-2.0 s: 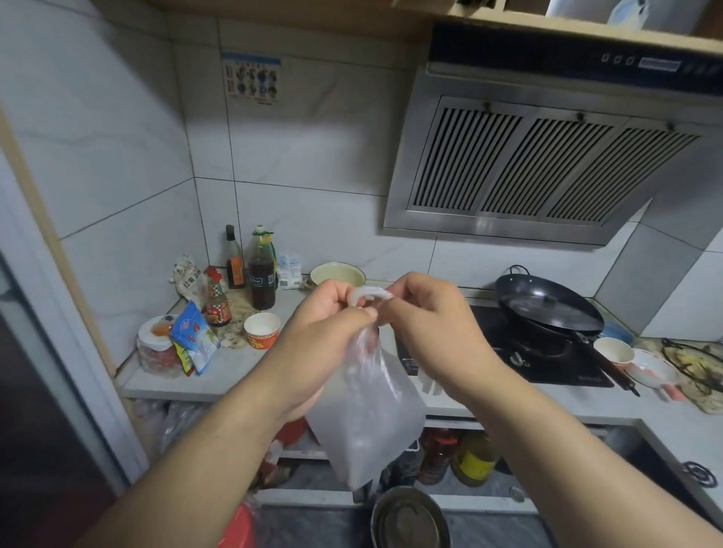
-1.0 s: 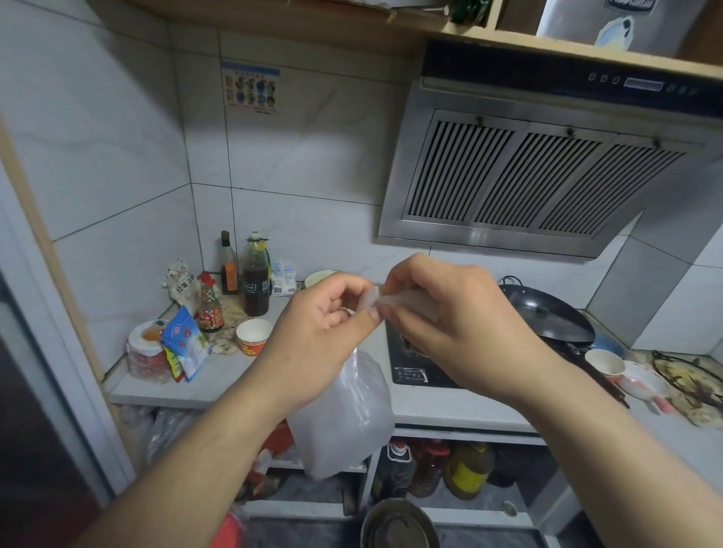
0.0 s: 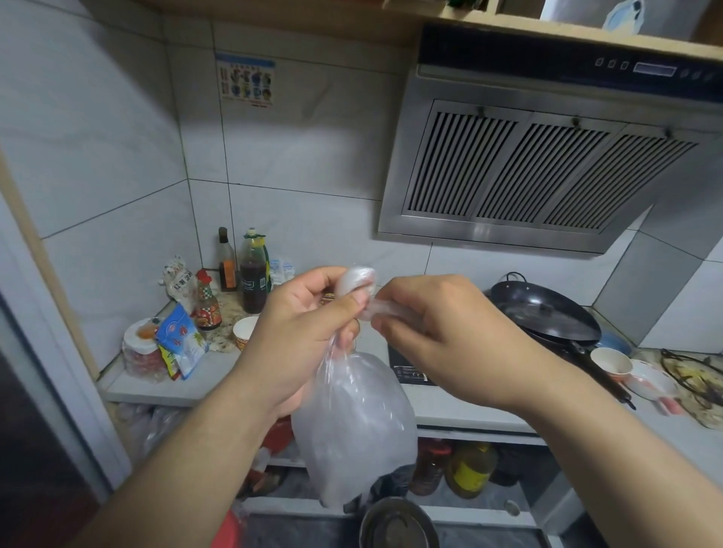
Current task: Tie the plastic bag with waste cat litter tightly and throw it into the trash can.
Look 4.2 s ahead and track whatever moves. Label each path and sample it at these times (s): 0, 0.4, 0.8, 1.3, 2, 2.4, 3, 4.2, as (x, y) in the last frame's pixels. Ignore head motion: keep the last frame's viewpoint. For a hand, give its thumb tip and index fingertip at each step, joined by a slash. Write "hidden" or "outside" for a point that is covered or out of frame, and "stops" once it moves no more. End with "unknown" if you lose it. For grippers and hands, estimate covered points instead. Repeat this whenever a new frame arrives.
translucent plastic bag of waste litter: (354, 416) (347, 407) (360, 373) (374, 396) (388, 390) (399, 406) (404, 448) (312, 518)
left hand: (365, 296)/(371, 287) (392, 321)/(387, 291) (383, 306)/(383, 292) (395, 316)/(396, 294) (410, 306)/(397, 307) (449, 335)/(413, 321) (420, 372)/(401, 341) (306, 423)/(312, 418)
right hand: (385, 315)/(406, 329) (386, 292)/(398, 274) (391, 297)/(386, 284) (402, 293)/(415, 294) (421, 311)/(410, 297) (420, 328)/(413, 319) (409, 351)/(407, 347) (335, 390)/(328, 401)

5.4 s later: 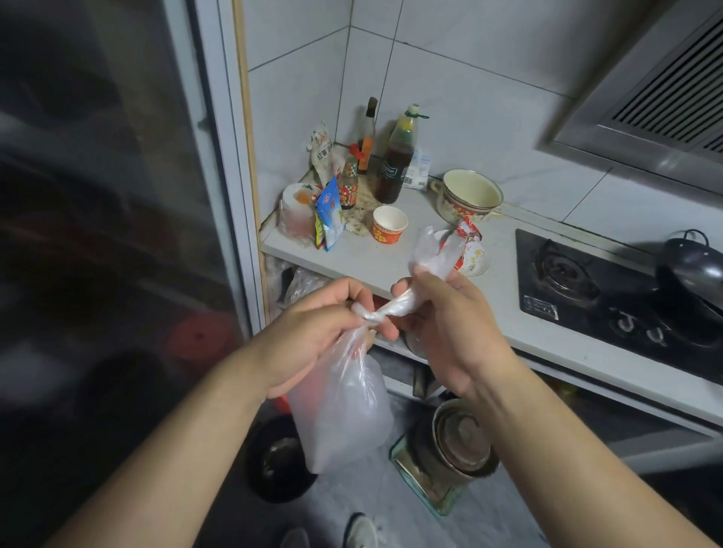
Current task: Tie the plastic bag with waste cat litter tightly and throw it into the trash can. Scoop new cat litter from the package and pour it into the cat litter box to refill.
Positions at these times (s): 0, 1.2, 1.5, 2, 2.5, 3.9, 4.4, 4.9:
translucent plastic bag of waste litter: (341, 398) (349, 377) (349, 361) (315, 391) (286, 419) (278, 470) (277, 464) (277, 464)
left hand: (367, 320)/(366, 316) (382, 344)/(372, 353) (360, 355)/(364, 354) (312, 382)/(317, 364) (265, 431)/(274, 411) (263, 491)/(270, 470) (281, 473)/(288, 445) (330, 411)/(336, 380)
right hand: (410, 271)/(401, 289) (411, 290)/(404, 294) (390, 312)/(384, 316) (330, 363)/(330, 364) (299, 405)/(293, 403) (275, 500)/(270, 487) (297, 472)/(297, 449) (349, 412)/(351, 383)

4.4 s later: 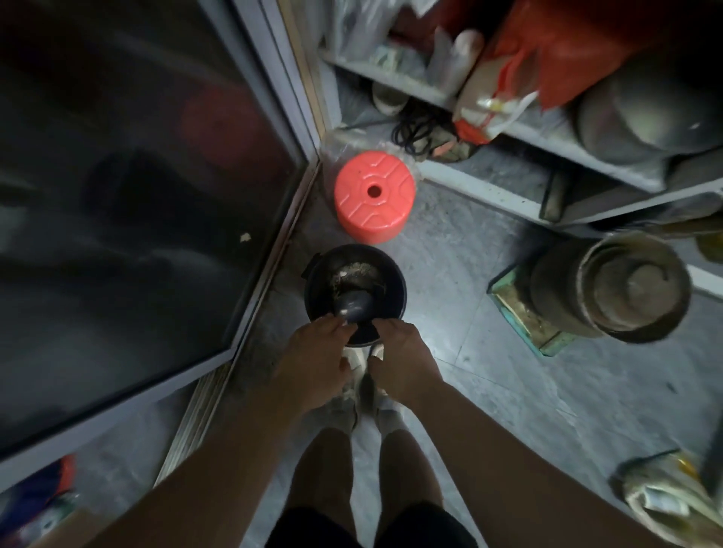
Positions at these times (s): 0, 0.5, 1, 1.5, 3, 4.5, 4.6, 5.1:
left hand: (350, 355)/(358, 313) (506, 432)/(521, 289) unknown
right hand: (374, 356)/(373, 319) (590, 445)/(585, 306) unknown

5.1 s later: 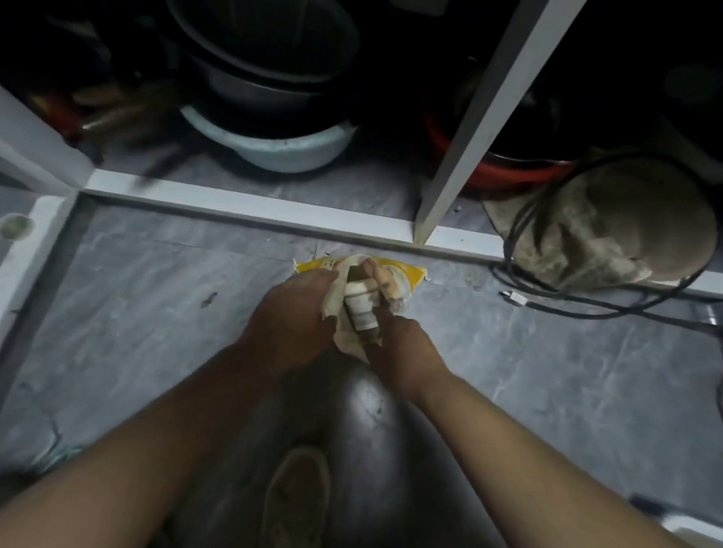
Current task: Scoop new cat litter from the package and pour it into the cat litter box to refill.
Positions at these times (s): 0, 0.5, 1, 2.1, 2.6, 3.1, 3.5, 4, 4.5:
white patterned paper cup: (361, 305) (353, 296) (354, 297) (356, 292) (356, 298) (362, 311) (362, 320) (395, 312) (483, 329)
left hand: (335, 318)/(333, 279) (341, 320)/(331, 267) (331, 314)/(326, 266) (335, 309)/(326, 261) (335, 315)/(329, 263) (337, 312)/(329, 265) (341, 311)/(329, 269) (360, 316)/(369, 282) (443, 340)/(462, 301)
right hand: (367, 341)/(370, 315) (356, 314)/(368, 284) (346, 317)/(364, 275) (343, 308)/(374, 283) (342, 320)/(366, 297) (352, 337)/(372, 303) (351, 346)/(372, 311) (370, 334)/(408, 306) (454, 353)/(495, 322)

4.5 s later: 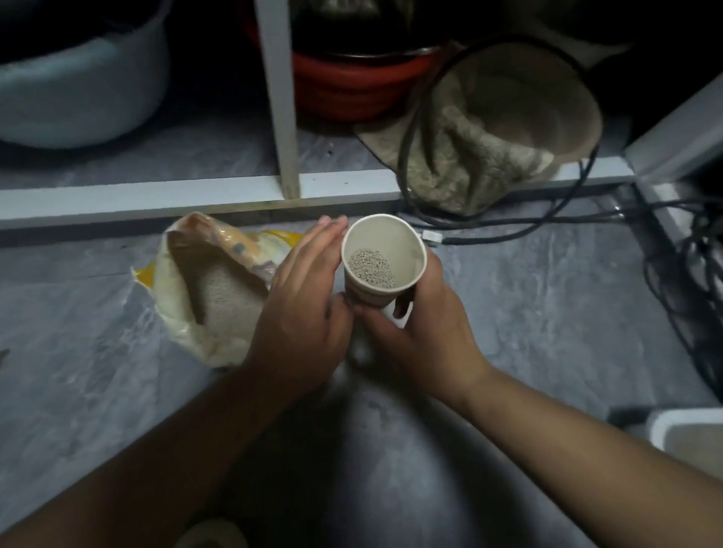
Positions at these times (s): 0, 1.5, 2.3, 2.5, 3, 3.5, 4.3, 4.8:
white patterned paper cup: (383, 261) hidden outside outside outside outside outside outside
white plastic cat litter box: (695, 443) (695, 443) (695, 443) (695, 443) outside outside outside outside

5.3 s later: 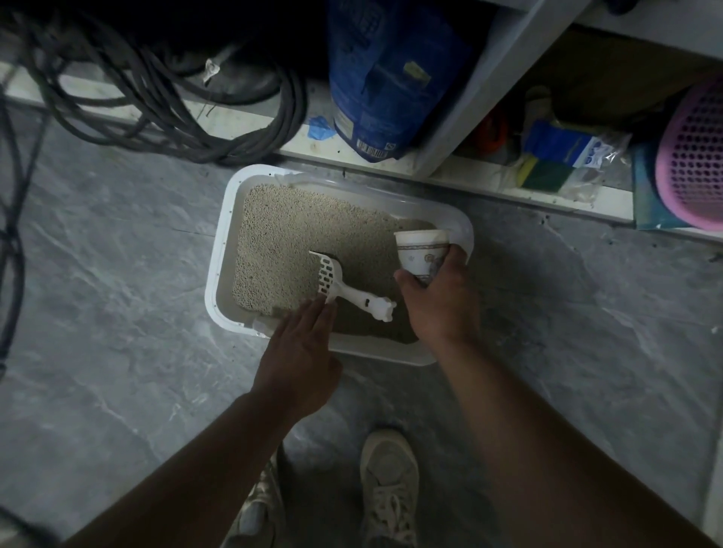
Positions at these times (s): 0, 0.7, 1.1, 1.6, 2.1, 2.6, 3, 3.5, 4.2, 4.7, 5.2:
white patterned paper cup: (421, 254) (423, 249) (426, 249) (418, 252) (428, 252) (390, 248) (384, 246) (452, 261) (449, 281) (435, 293) (392, 339)
left hand: (335, 354)/(330, 294) (337, 361)/(331, 301) (339, 360)/(331, 301) (340, 362)/(331, 303) (340, 367)/(334, 307) (338, 370)/(335, 313) (336, 373)/(332, 317) (338, 371)/(333, 313) (339, 381)/(333, 321) (337, 382)/(332, 323) (310, 403)/(306, 333)
right hand: (400, 267)/(442, 250) (400, 262)/(441, 249) (400, 261)/(443, 246) (400, 264)/(439, 249) (400, 263)/(444, 247) (372, 263)/(409, 241) (367, 262)/(407, 240) (423, 270)/(472, 259) (421, 291)/(466, 278) (406, 306)/(451, 284) (368, 360)/(416, 321)

